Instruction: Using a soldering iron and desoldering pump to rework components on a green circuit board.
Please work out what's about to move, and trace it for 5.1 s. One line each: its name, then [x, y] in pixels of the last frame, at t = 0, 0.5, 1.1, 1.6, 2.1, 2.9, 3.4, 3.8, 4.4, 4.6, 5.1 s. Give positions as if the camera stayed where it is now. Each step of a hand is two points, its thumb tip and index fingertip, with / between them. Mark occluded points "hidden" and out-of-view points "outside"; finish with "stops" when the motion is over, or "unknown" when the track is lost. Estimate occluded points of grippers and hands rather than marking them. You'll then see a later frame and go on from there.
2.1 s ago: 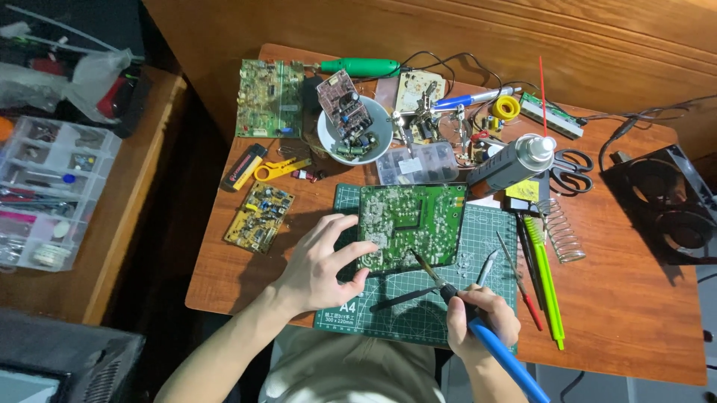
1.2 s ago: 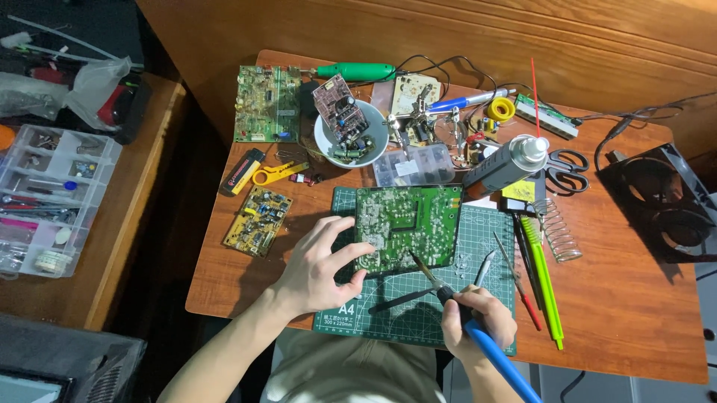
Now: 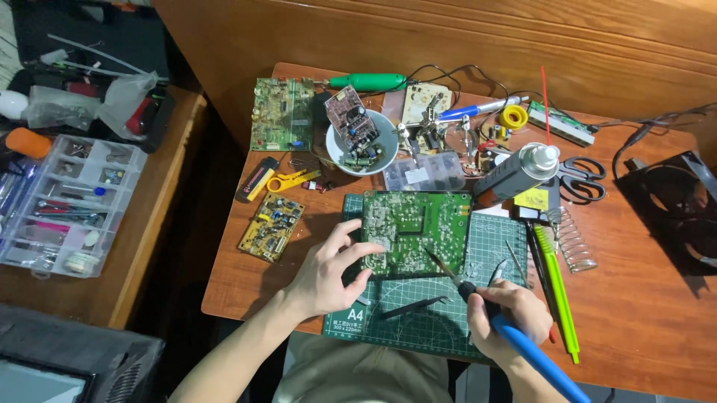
blue-handled soldering iron: [500, 324] [490, 324] [487, 328] [484, 326] [485, 327] [498, 327] [494, 325] [493, 325] [492, 325] [498, 328] [491, 327]
right hand: [475, 294]/[483, 302] [469, 298]/[471, 304] [464, 300]/[468, 309] [462, 298]/[464, 304] [462, 297]/[463, 302] [474, 298]/[478, 302] [471, 297]/[476, 302] [470, 295]/[474, 308] [468, 295]/[471, 302] [473, 301]/[477, 304] [469, 301]/[473, 308]

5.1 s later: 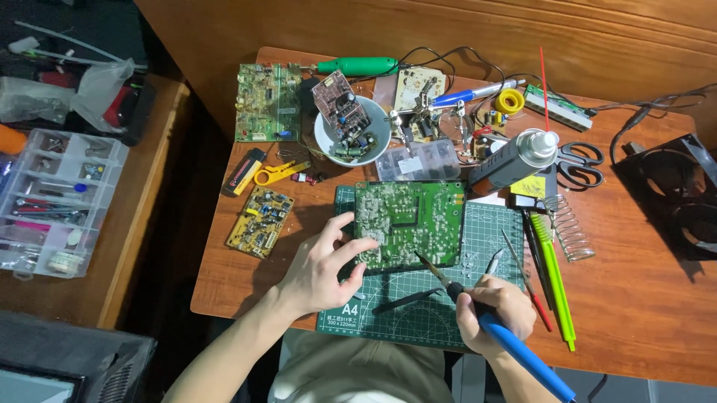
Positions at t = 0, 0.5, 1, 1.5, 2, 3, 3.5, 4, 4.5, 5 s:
blue-handled soldering iron: [487, 321] [478, 322] [477, 322] [482, 323] [476, 321] [482, 320] [471, 323] stops
right hand: [464, 296]/[469, 302] [455, 297]/[460, 307] [453, 296]/[455, 302] [460, 296]/[461, 303] [452, 293]/[455, 301] [459, 292]/[465, 308] [448, 295]/[448, 302] [450, 295]/[448, 301] [450, 296]/[453, 304] [447, 297]/[452, 307]

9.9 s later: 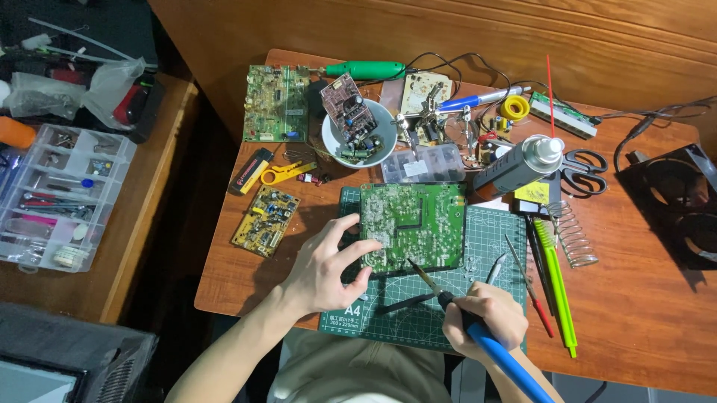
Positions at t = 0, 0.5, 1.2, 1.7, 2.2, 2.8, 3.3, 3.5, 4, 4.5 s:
right hand: [455, 300]/[453, 307] [452, 299]/[460, 310] [457, 297]/[464, 311] [455, 295]/[464, 314] [454, 293]/[462, 326] [456, 297]/[465, 315] [452, 297]/[461, 310] [457, 297]/[464, 315] [456, 296]/[464, 317] [453, 296]/[461, 310]

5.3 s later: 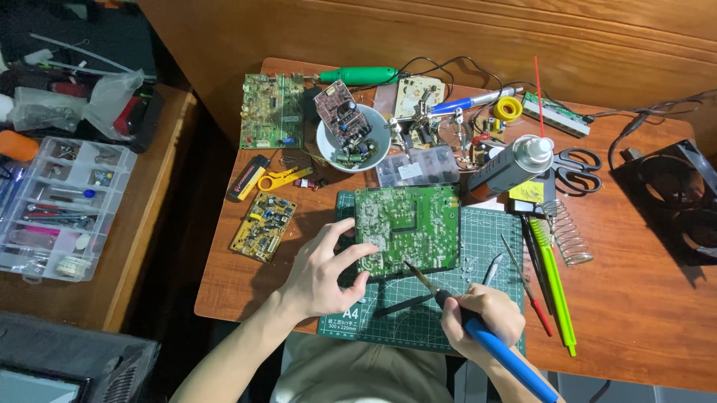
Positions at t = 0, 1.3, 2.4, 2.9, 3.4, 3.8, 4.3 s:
right hand: [449, 297]/[458, 312] [449, 299]/[453, 309] [453, 301]/[451, 306] [449, 302]/[445, 306] [450, 301]/[448, 306] [451, 302]/[448, 309] [449, 306]/[447, 312]

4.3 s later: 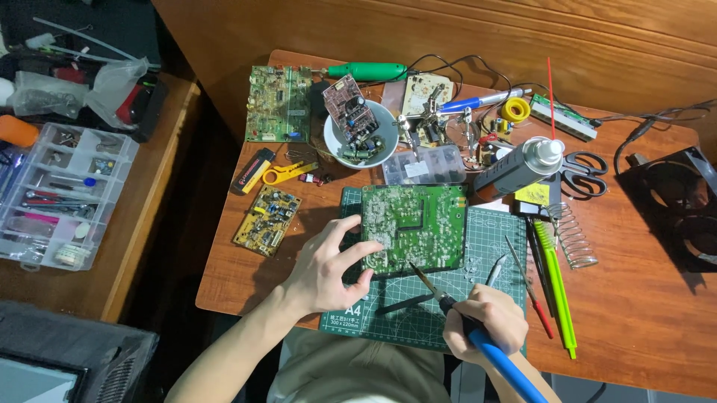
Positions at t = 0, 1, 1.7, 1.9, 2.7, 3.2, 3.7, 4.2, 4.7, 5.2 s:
right hand: [454, 305]/[452, 312] [448, 306]/[447, 311] [448, 308]/[448, 311] [453, 311]/[455, 312] [458, 298]/[463, 312] [463, 301]/[464, 310] [468, 299]/[466, 310] [459, 297]/[463, 313] stops

